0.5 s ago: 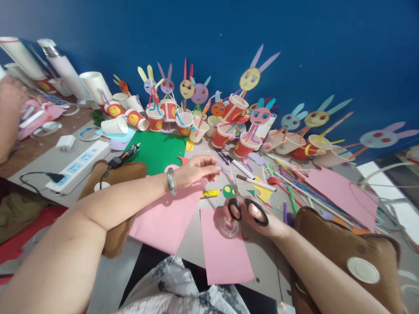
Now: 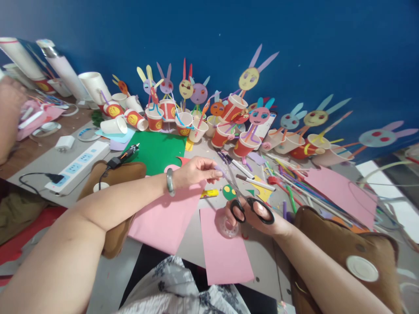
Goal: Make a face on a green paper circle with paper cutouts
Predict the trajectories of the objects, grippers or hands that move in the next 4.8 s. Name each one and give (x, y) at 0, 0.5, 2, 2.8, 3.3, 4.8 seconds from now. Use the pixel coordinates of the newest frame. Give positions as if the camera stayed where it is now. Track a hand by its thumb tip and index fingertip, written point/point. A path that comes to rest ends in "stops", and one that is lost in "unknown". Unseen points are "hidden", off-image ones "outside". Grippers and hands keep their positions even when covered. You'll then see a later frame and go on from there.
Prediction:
black-handled scissors: (241, 200) (244, 202) (244, 191) (249, 188) (231, 194) (232, 195)
small purple paper cutout: (219, 169) (219, 170) (230, 191) (230, 189) (223, 175) (222, 175)
left hand: (228, 175)/(218, 178) (228, 177)/(217, 179) (233, 200)/(228, 197) (235, 197)/(225, 193) (227, 174)/(219, 177) (226, 174)/(219, 177)
right hand: (257, 204)/(245, 219) (258, 201)/(251, 220) (227, 199)/(231, 201) (234, 196)/(236, 198) (230, 210)/(228, 210) (224, 202)/(231, 210)

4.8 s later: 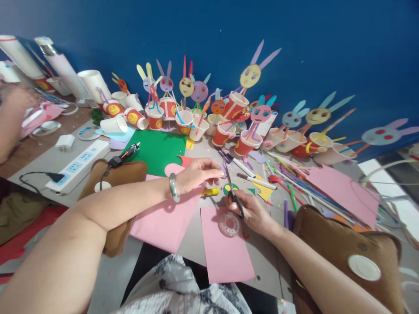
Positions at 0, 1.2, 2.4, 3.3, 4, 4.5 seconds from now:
black-handled scissors: (233, 194) (234, 193) (251, 188) (242, 192) (243, 190) (237, 193)
small purple paper cutout: (223, 174) (223, 174) (231, 189) (228, 200) (231, 198) (225, 175)
left hand: (227, 173)/(220, 175) (227, 173)/(219, 175) (237, 195)/(226, 197) (238, 201)/(228, 204) (233, 202)/(226, 198) (228, 175)/(222, 176)
right hand: (225, 201)/(232, 209) (229, 201)/(232, 209) (235, 197)/(233, 193) (228, 207)/(235, 205) (229, 200)/(234, 201) (235, 206)/(230, 204)

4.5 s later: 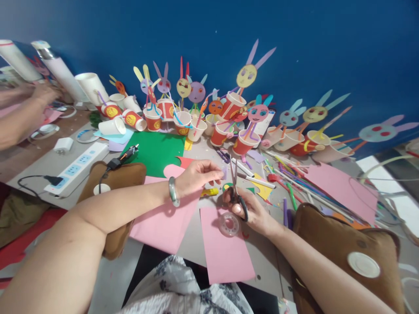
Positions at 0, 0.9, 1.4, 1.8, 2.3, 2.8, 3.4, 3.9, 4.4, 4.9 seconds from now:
black-handled scissors: (235, 193) (231, 193) (231, 193) (231, 193) (231, 193) (232, 193) (244, 186) (242, 188) stops
small purple paper cutout: (223, 175) (225, 175) (225, 176) (224, 176) (223, 176) (223, 175) (220, 174) (220, 174) (229, 188) (230, 190)
left hand: (226, 175)/(220, 176) (226, 176)/(221, 178) (227, 175)/(220, 178) (226, 176)/(221, 178) (224, 176)/(219, 177) (223, 176)/(218, 177) (221, 174)/(217, 175) (223, 174)/(217, 176) (235, 192)/(225, 190) (235, 193)/(227, 192)
right hand: (234, 206)/(229, 204) (227, 204)/(229, 209) (225, 203)/(230, 209) (227, 202)/(230, 209) (228, 202)/(230, 209) (226, 202)/(230, 210) (237, 191)/(236, 202) (233, 193)/(234, 201) (227, 195)/(230, 197) (226, 196)/(231, 198)

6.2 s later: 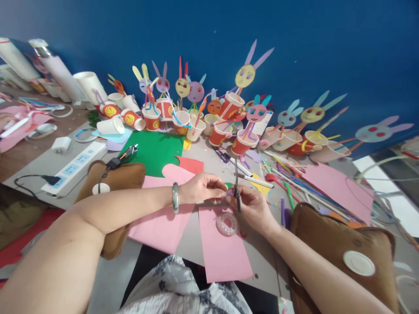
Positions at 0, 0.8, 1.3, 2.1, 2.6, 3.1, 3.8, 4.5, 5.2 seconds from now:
black-handled scissors: (237, 188) (236, 189) (236, 190) (228, 193) (228, 193) (228, 193) (234, 190) (244, 193) (238, 191)
small purple paper cutout: (228, 192) (228, 192) (219, 175) (221, 174) (221, 175) (221, 175) (218, 174) (226, 208) (225, 200)
left hand: (233, 197)/(226, 194) (233, 195)/(225, 193) (224, 175)/(217, 176) (223, 173)/(217, 176) (225, 173)/(219, 177) (224, 174)/(217, 176) (221, 171)/(216, 175) (234, 205)/(224, 210) (224, 205)/(223, 204)
right hand: (225, 196)/(230, 200) (223, 200)/(231, 203) (233, 197)/(232, 202) (226, 202)/(227, 209) (226, 202)/(226, 209) (225, 201)/(227, 210) (230, 196)/(231, 205) (229, 208)/(229, 203) (223, 203)/(230, 204)

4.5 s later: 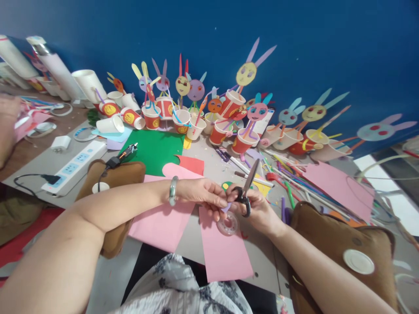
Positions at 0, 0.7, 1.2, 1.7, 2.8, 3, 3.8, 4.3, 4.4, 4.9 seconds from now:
black-handled scissors: (244, 192) (238, 191) (239, 188) (229, 194) (228, 194) (234, 185) (243, 163) (237, 170) stops
small purple paper cutout: (226, 208) (225, 199) (224, 181) (221, 179) (219, 179) (217, 175) (215, 171) (219, 168) (222, 167) (228, 180)
left hand: (235, 205)/(225, 209) (225, 204)/(224, 203) (229, 181)/(221, 180) (223, 177)/(218, 176) (223, 178)/(215, 175) (219, 174)/(212, 174) (217, 175)/(213, 175) (219, 173)/(216, 172) (223, 172)/(220, 171) (232, 185)/(226, 184)
right hand: (229, 207)/(229, 202) (223, 202)/(231, 204) (233, 197)/(232, 199) (225, 203)/(230, 208) (220, 201)/(230, 208) (226, 190)/(236, 199) (241, 174)/(245, 166) (241, 177)/(242, 170) (239, 178)/(240, 171) (229, 186)/(230, 184)

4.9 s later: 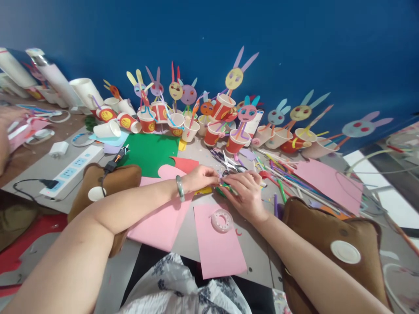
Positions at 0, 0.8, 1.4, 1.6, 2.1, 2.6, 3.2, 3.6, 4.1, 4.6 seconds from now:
yellow utility knife: (205, 190) (210, 188) (202, 182) (199, 180) (193, 175) hidden hidden hidden hidden hidden
left hand: (225, 183)/(219, 182) (212, 192)/(217, 189) (197, 178)/(202, 182) (196, 179)/(202, 180) (192, 180)/(197, 169) (218, 188)/(219, 185) (220, 185)/(221, 185) (220, 179)/(218, 178) (221, 184)/(219, 182) (221, 185)/(220, 183)

